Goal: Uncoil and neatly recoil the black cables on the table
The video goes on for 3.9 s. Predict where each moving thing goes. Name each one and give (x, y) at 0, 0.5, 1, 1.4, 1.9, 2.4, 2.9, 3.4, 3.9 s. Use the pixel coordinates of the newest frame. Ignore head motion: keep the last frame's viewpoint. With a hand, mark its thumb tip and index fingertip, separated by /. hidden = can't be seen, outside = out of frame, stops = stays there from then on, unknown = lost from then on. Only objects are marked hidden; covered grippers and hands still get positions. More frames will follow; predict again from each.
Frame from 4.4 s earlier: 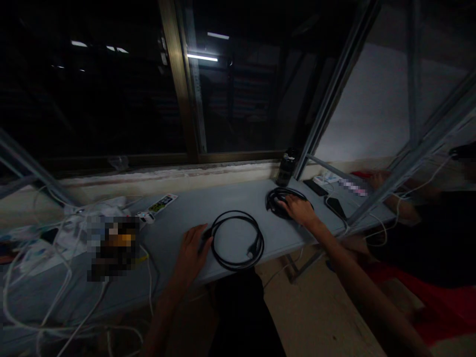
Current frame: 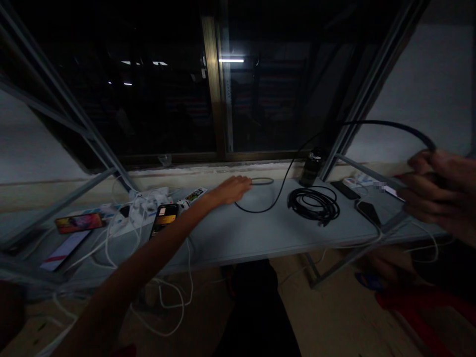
black cable: (292, 164) (261, 225) (255, 226) (250, 241) (261, 242) (265, 249) (346, 180) (318, 199) (317, 203)
left hand: (250, 188)/(248, 191) (258, 263)/(259, 268) (226, 214)/(227, 223) (224, 228)/(223, 229) (229, 260)/(235, 262) (270, 284)/(272, 277) (295, 265)/(302, 269) (299, 199)/(299, 197) (297, 201)/(297, 193)
right hand: (429, 159)/(421, 179) (266, 186)/(268, 197) (281, 220)/(273, 231) (278, 231)/(271, 240) (294, 251)/(286, 261) (287, 262)/(273, 280) (336, 183)/(335, 196) (293, 208)/(302, 204) (296, 213)/(300, 209)

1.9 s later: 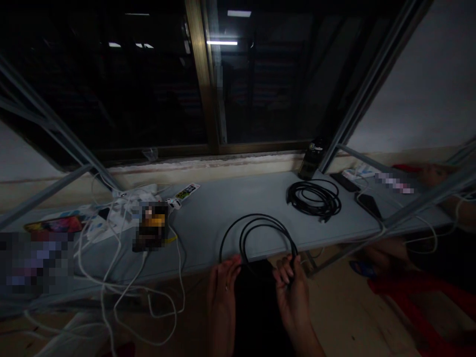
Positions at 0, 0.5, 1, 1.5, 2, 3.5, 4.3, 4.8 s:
black cable: (259, 246) (263, 252) (358, 174) (320, 194) (318, 198) (292, 195) stops
left hand: (224, 266)/(231, 267) (269, 289)/(271, 279) (298, 272)/(305, 274) (299, 195)/(300, 193) (296, 195)/(296, 187) (245, 187)/(245, 187) (248, 187)/(248, 188) (248, 187)/(248, 189)
right hand: (296, 253)/(286, 263) (289, 267)/(273, 285) (346, 178)/(342, 192) (293, 203)/(302, 198) (296, 209)/(300, 204) (244, 196)/(241, 196) (247, 197)/(245, 199) (247, 198)/(244, 198)

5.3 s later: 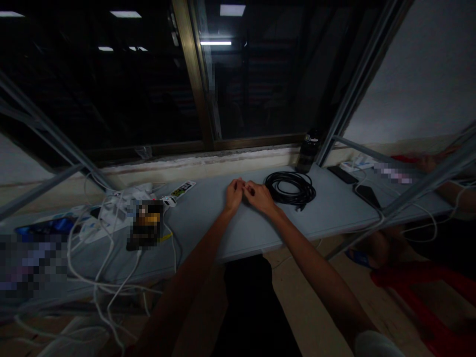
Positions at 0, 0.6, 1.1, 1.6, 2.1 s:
black cable: (289, 188) (288, 187) (285, 186) (285, 185) (293, 179)
left hand: (240, 179)/(244, 185) (249, 180)/(251, 187) (261, 186)/(261, 191) (264, 188)/(263, 192) (281, 169)/(280, 176)
right hand: (245, 189)/(245, 193) (274, 199)/(278, 199) (281, 190)/(283, 186) (288, 183)/(287, 183) (285, 185)/(285, 184)

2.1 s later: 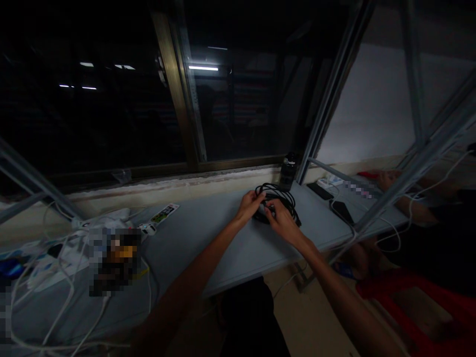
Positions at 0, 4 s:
black cable: (275, 201) (242, 222)
left hand: (263, 193)/(263, 198) (229, 280)/(223, 268)

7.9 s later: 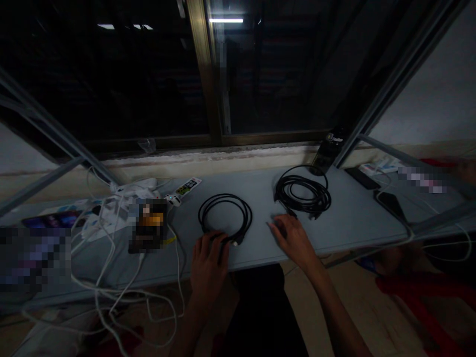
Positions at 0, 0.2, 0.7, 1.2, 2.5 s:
black cable: (303, 191) (303, 191) (303, 191) (303, 191) (326, 183)
left hand: (226, 243)/(226, 237) (227, 244)/(227, 237) (225, 247)/(226, 241) (224, 249)/(227, 242) (331, 189)/(323, 196)
right hand: (273, 225)/(273, 222) (271, 226)/(272, 224) (273, 226)/(273, 225) (272, 226)/(274, 226) (313, 200)/(304, 188)

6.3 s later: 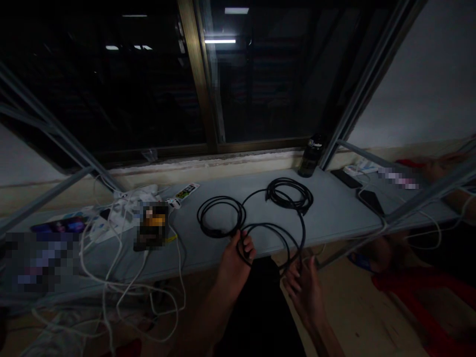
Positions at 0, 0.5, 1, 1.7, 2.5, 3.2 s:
black cable: (271, 236) (268, 254) (268, 259) (267, 258) (221, 209) (222, 211)
left hand: (242, 230)/(245, 235) (248, 262)/(254, 259) (241, 276)/(242, 273) (262, 288)/(258, 297) (210, 227)/(206, 220) (223, 232)/(219, 224)
right hand: (310, 257)/(294, 267) (297, 254)/(292, 274) (303, 258)/(294, 275) (298, 263)/(286, 282) (207, 233)/(213, 227) (259, 222)/(264, 229)

